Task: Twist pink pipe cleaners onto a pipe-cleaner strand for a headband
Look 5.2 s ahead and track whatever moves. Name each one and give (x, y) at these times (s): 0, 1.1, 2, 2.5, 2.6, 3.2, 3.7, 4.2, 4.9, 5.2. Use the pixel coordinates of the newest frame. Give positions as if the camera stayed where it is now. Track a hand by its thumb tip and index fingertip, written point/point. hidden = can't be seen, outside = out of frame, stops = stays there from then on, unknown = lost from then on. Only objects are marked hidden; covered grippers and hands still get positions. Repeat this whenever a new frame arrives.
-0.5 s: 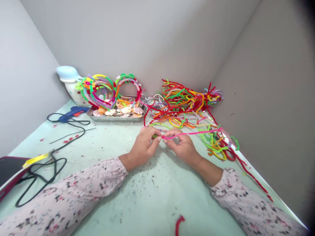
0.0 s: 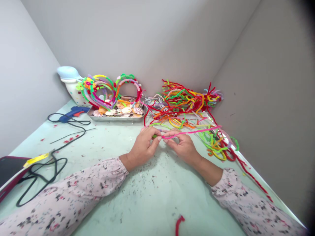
pink pipe cleaner: (190, 132) (187, 127) (177, 120) (177, 120) (177, 120) (176, 120) (176, 121) (168, 120) stops

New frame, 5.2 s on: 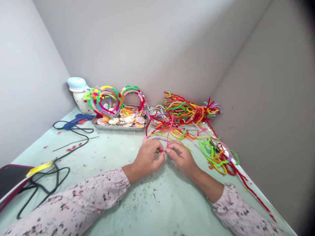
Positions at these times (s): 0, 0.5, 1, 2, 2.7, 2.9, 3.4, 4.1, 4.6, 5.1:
pink pipe cleaner: (169, 133) (167, 133) (166, 132) (166, 134) (163, 137) (163, 137) (162, 137) (161, 137) stops
right hand: (167, 149)/(168, 153) (169, 149)/(169, 146) (168, 150)/(167, 147) (169, 150)/(168, 148) (168, 149)/(168, 148) (168, 149)/(167, 148) (168, 150)/(167, 148) (168, 149)/(166, 148) (168, 149)/(167, 150) (168, 149)/(167, 150)

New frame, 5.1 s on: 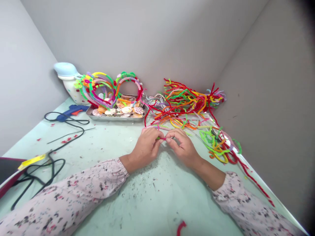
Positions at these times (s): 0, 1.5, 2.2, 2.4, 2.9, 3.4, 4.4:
pink pipe cleaner: (158, 129) (159, 129) (162, 135) (165, 137) (166, 149) (167, 149) (170, 158)
lavender and green pipe-cleaner strand: (160, 138) (160, 138) (159, 135) (159, 135) (160, 131) (162, 135) (160, 137)
right hand: (168, 139)/(167, 141) (170, 139)/(167, 137) (166, 143)/(162, 137) (167, 143)/(164, 141) (174, 138)/(173, 134) (169, 141)/(168, 138) (167, 141)/(168, 140)

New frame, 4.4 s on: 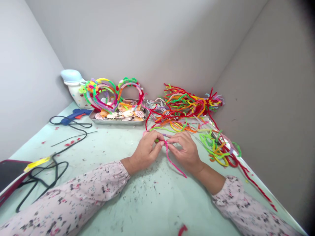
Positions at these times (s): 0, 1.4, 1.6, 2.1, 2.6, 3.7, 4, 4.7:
pink pipe cleaner: (170, 161) (175, 168) (176, 168) (182, 159) (187, 150) (183, 150) (182, 149) (182, 146)

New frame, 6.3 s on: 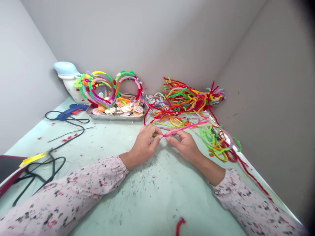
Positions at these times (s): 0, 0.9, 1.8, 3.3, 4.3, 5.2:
pink pipe cleaner: (185, 128) (177, 119) (176, 118) (171, 119) stops

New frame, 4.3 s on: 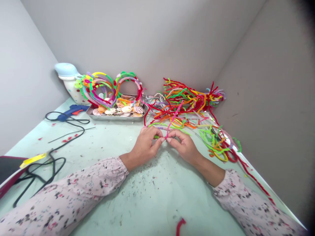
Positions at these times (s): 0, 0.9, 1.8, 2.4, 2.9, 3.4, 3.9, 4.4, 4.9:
pink pipe cleaner: (172, 120) (173, 120) (170, 120) (171, 119) (167, 118) (167, 118) (165, 120) (165, 124) (164, 125)

